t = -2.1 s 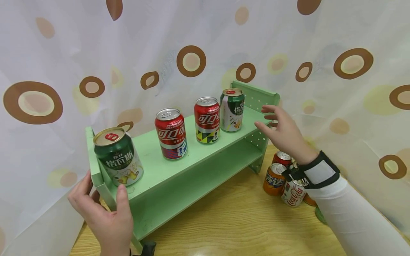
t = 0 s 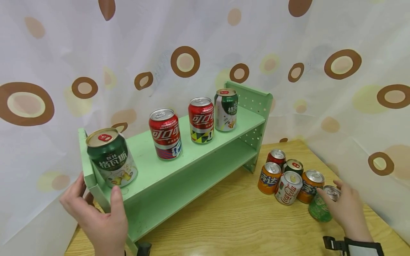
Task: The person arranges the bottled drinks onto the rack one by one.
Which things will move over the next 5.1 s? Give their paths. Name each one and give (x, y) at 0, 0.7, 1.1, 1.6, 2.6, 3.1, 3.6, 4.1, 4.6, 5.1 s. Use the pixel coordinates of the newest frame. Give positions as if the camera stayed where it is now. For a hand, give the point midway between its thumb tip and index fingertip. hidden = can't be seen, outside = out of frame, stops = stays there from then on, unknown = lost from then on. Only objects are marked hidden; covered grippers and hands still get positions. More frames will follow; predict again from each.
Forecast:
green Sprite can: (323, 205) (324, 204) (325, 203) (326, 203) (328, 203) (331, 196) (330, 180) (328, 157) (316, 136) (290, 116)
right hand: (327, 181) (326, 187) (328, 191) (328, 194) (331, 194) (334, 187) (332, 173) (327, 152) (313, 129) (289, 110)

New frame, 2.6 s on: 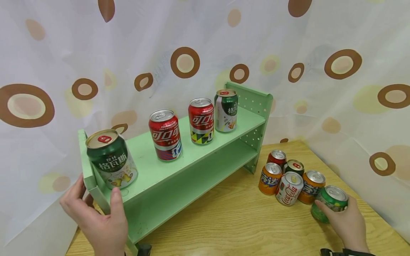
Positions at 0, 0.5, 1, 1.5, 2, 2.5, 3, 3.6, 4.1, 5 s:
green Sprite can: (329, 204) (333, 197) (332, 181) (330, 160) (315, 139) (290, 118) (269, 110) (259, 109) (257, 109) (254, 107)
right hand: (332, 194) (335, 188) (333, 173) (328, 152) (314, 129) (290, 110) (270, 102) (260, 102) (258, 102) (255, 101)

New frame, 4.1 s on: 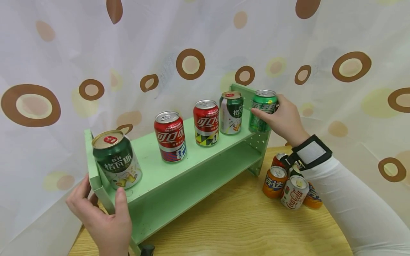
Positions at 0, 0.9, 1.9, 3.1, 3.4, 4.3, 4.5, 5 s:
green Sprite can: (263, 112) (259, 109) (256, 108) (254, 106) stops
right hand: (263, 104) (260, 103) (262, 102) (263, 98) (262, 98) (261, 98) (264, 101) (288, 129)

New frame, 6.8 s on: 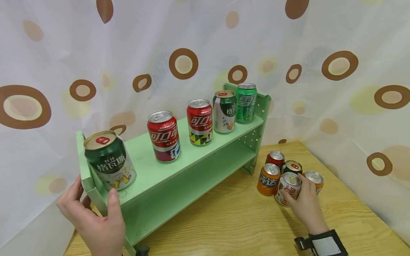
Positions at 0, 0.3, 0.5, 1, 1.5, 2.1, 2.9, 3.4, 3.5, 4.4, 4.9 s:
white Coca-Cola can: (288, 189) (287, 189) (287, 189) (287, 189) (286, 190) (291, 188) (247, 169) (226, 168) (224, 168) (211, 167) (208, 166)
right hand: (292, 181) (291, 181) (291, 181) (291, 181) (291, 183) (294, 178) (251, 159) (230, 158) (228, 158) (214, 156) (213, 154)

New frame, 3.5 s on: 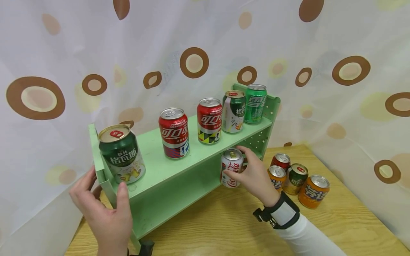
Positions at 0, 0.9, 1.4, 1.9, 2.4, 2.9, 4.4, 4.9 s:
white Coca-Cola can: (231, 168) (218, 166) (215, 165) (214, 165) (212, 166) (211, 166) (204, 171) (199, 173)
right hand: (234, 158) (221, 155) (220, 153) (220, 154) (218, 156) (218, 156) (211, 164) (207, 166)

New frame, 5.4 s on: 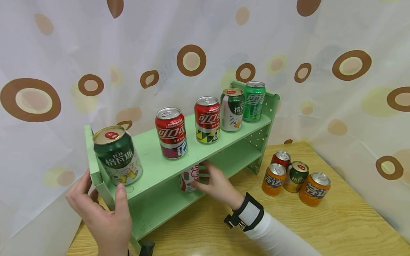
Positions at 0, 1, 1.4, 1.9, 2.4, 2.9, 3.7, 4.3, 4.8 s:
white Coca-Cola can: (189, 177) (163, 193) (154, 198) (145, 205) stops
right hand: (198, 170) (174, 184) (166, 190) (156, 194) (158, 194) (198, 178) (269, 159) (277, 167) (277, 171)

